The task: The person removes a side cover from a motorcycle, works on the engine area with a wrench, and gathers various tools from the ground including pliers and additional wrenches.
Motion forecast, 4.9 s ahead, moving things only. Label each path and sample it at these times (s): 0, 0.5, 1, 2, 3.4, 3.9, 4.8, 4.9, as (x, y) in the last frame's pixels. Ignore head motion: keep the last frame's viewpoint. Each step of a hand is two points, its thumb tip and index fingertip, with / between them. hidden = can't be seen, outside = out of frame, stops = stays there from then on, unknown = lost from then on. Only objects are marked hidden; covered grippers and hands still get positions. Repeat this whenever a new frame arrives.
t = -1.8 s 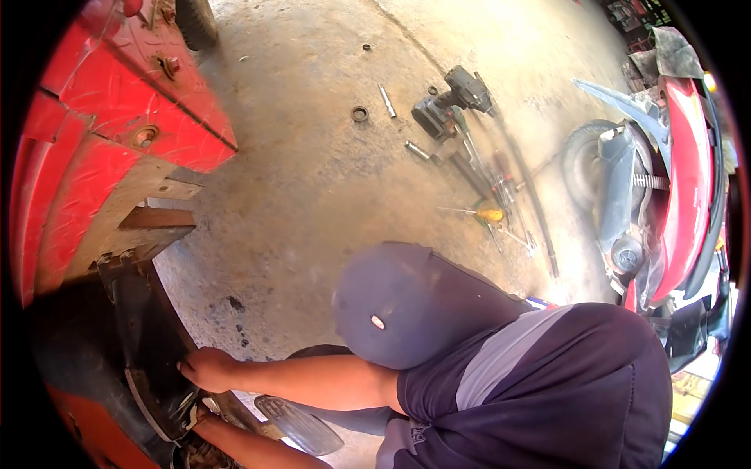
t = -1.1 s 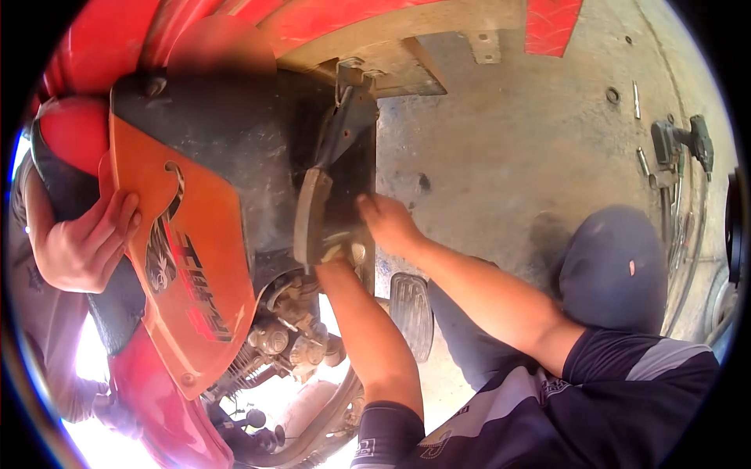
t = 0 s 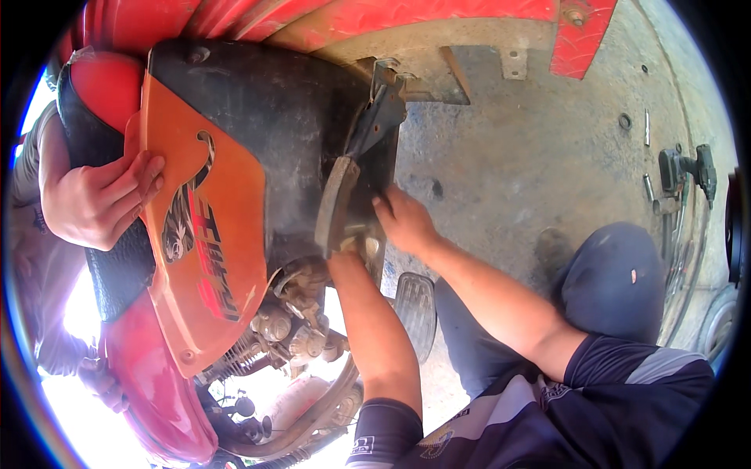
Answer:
orange and black motorcycle side cover: (252, 174) (255, 167) (260, 167) (272, 166) (249, 177) (249, 178) (245, 182) (253, 173)

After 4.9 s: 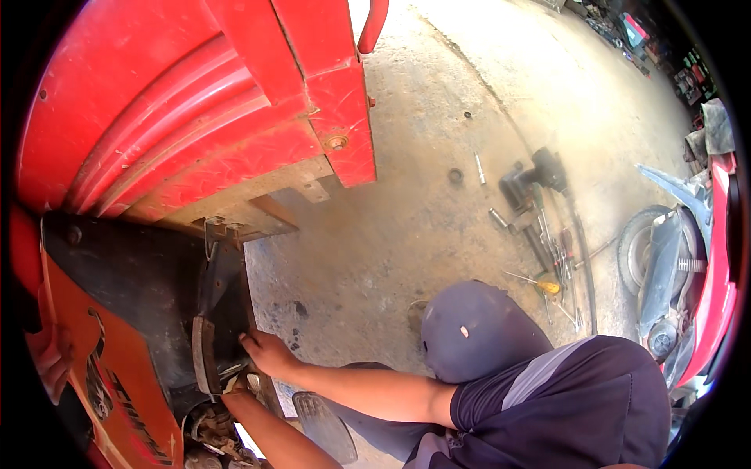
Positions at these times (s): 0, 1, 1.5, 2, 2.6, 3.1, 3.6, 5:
orange and black motorcycle side cover: (137, 337) (156, 321) (155, 323) (153, 325) (154, 327) (154, 325) stops
left hand: (209, 353)/(213, 331) (207, 344)/(209, 326) (203, 348)/(204, 330) stops

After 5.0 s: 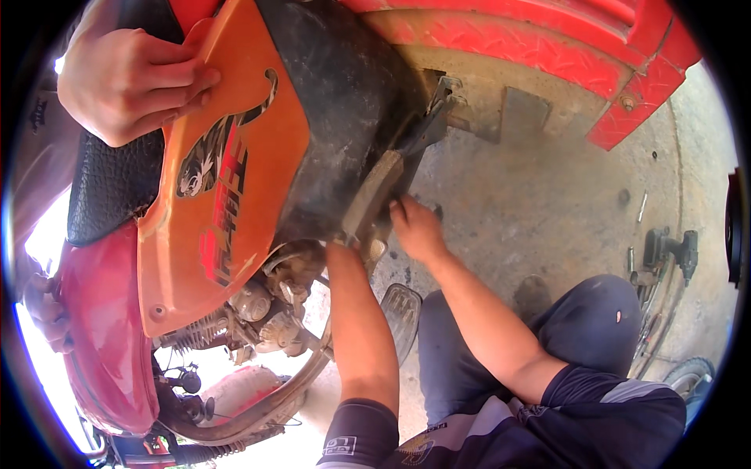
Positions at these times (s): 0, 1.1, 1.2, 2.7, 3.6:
orange and black motorcycle side cover: (300, 138) (305, 134) (304, 137) (239, 193) (229, 190)
left hand: (334, 192)/(340, 178) (334, 190)/(340, 177) (336, 191)/(342, 177) (283, 321)/(294, 305) (167, 304)/(185, 276)
right hand: (395, 201)/(397, 211) (397, 203)/(397, 214) (393, 202)/(398, 210) (222, 93)/(200, 56) (225, 106)/(195, 69)

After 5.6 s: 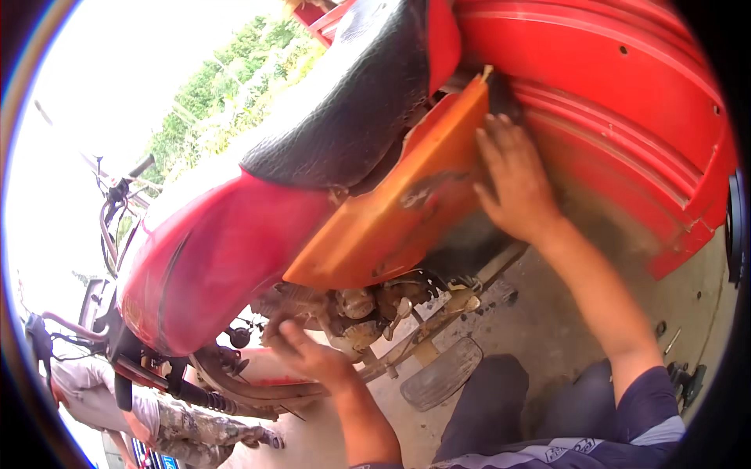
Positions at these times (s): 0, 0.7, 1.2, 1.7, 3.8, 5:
orange and black motorcycle side cover: (428, 211) (434, 217) (458, 201) (463, 201) (573, 220) (573, 220)
left hand: (307, 291)/(289, 277) (328, 256)/(317, 238) stops
right hand: (486, 179)/(487, 126) (524, 200)/(512, 154) (597, 270)/(589, 227) (646, 126)/(613, 45) unknown

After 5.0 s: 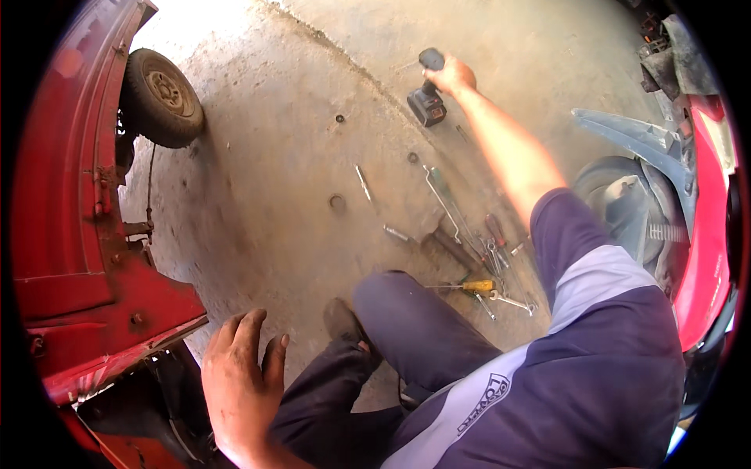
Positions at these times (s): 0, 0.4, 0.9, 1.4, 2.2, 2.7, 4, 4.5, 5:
short chrome socket: (397, 233) (397, 233) (385, 230) (367, 222) (399, 237) hidden hidden hidden (514, 239)
left hand: (275, 340)/(256, 316) (295, 349)/(274, 318) (291, 360)/(268, 326) (298, 361)/(278, 329) (323, 354)/(300, 318) (326, 335)/(306, 306) (366, 309)/(351, 281) (372, 313)/(357, 283) (382, 305)/(372, 278)
right hand: (421, 74)/(434, 61) (427, 79)/(435, 47) (388, 233)/(389, 216) (373, 220)/(380, 225) (399, 219)/(401, 218) (449, 272)/(454, 280) (498, 260)/(499, 258) (497, 264)/(501, 259) (513, 240)/(505, 228)

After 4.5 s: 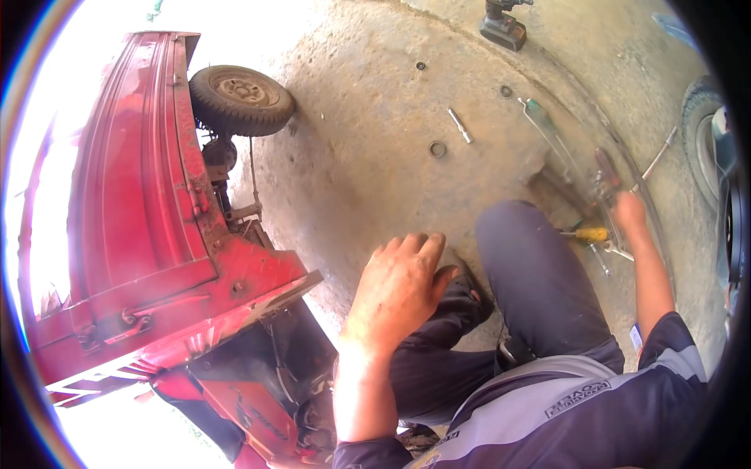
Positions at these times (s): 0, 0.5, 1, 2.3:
short chrome socket: hidden (627, 183) hidden (439, 275)
left hand: (452, 272)/(439, 239) (458, 264)/(450, 234) (422, 217)/(484, 214) (425, 230)/(436, 216)
right hand: (617, 209)/(622, 204) (626, 184)/(618, 168) (481, 275)/(485, 240) (622, 223)/(619, 222)

